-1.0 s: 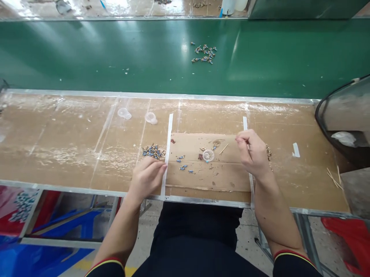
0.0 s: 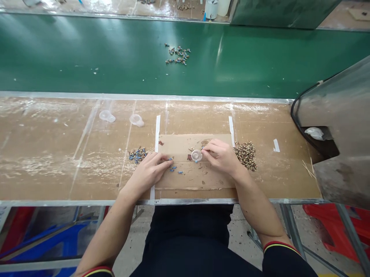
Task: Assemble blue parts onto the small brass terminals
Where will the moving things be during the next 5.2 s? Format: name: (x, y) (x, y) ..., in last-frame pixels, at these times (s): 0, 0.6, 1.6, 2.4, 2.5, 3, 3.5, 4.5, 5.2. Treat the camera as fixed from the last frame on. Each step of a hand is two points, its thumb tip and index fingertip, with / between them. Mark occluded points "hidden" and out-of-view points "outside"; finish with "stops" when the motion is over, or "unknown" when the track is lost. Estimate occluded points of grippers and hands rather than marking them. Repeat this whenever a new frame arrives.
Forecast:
small blue part: (171, 158) (168, 144) (180, 152) (193, 162) (193, 162) (192, 162) (187, 160) (184, 156) (193, 161)
wooden toothpick: hidden hidden (202, 153) (202, 159) (202, 159) (202, 159) (202, 154) (210, 148) (210, 148)
left hand: (168, 164)/(172, 164) (170, 147)/(168, 145) (180, 152)/(182, 143) (190, 164)/(190, 159) (190, 164)/(191, 159) (190, 163)/(191, 159) (184, 161)/(185, 156) (182, 157)/(182, 154) (190, 162)/(192, 163)
right hand: (202, 150)/(203, 154) (196, 155)/(199, 159) (202, 151)/(202, 156) (208, 155)/(207, 158) (208, 155)/(206, 157) (206, 157)/(205, 159) (202, 151)/(202, 155) (238, 141)/(237, 142) (202, 158)/(202, 155)

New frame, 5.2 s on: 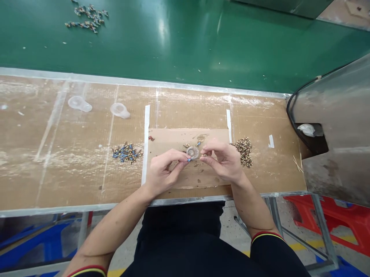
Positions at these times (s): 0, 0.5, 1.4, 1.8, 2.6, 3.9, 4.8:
small brass terminal: (203, 155) (204, 155) (192, 161) (192, 162) (195, 164) hidden hidden
left hand: (185, 161)/(188, 163) (188, 162)/(190, 165) (186, 164)/(187, 160) (186, 163)/(188, 168) (192, 170)/(191, 161) (122, 160)/(124, 166) (166, 169)/(168, 166)
right hand: (200, 158)/(201, 156) (201, 157)/(201, 150) (193, 162)/(189, 161) (193, 164)/(188, 165) (195, 166)/(192, 165) (212, 148)/(208, 146) (195, 148)/(186, 144)

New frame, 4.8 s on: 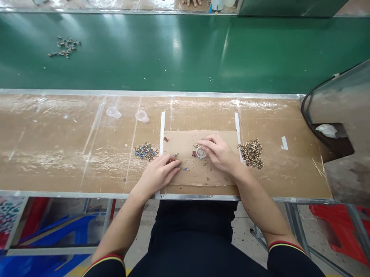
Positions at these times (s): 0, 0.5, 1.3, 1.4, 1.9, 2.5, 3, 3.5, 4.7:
small blue part: (179, 165) (184, 162) (193, 156) (195, 157) stops
wooden toothpick: hidden hidden (211, 148) (212, 149) (206, 155) stops
left hand: (178, 167)/(180, 165) (176, 160)/(178, 163) (195, 156)/(191, 156) (196, 157)/(193, 157) (196, 158)/(198, 158) (197, 159)/(198, 159) (197, 159)/(198, 158) (194, 160)/(197, 158) (194, 159)/(195, 159)
right hand: (203, 147)/(196, 144) (202, 154)/(202, 156) (213, 146)/(211, 150) (216, 146)/(215, 150) (211, 153)/(210, 154) (209, 154)/(208, 155) (211, 154)/(211, 155) (204, 151)/(202, 154) (212, 153)/(209, 153)

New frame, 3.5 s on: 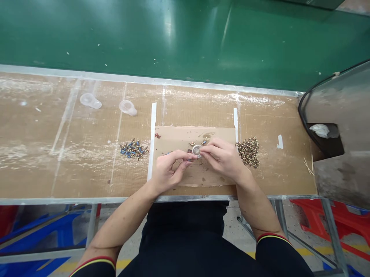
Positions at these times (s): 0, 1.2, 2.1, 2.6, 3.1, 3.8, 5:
wooden toothpick: (201, 152) (204, 156) (213, 143) stops
small brass terminal: hidden hidden hidden hidden (237, 147) (205, 156) (197, 164)
left hand: (190, 161)/(193, 159) (190, 160)/(191, 160) (190, 164)/(188, 166) (189, 160)/(188, 163) (190, 159)/(187, 161) (193, 163)/(194, 164) (192, 166)/(194, 171)
right hand: (201, 151)/(199, 153) (212, 155)/(209, 155) (231, 134)/(226, 133) (243, 141)/(239, 141) (237, 147)/(236, 147) (207, 155)/(202, 155) (198, 165)/(192, 165)

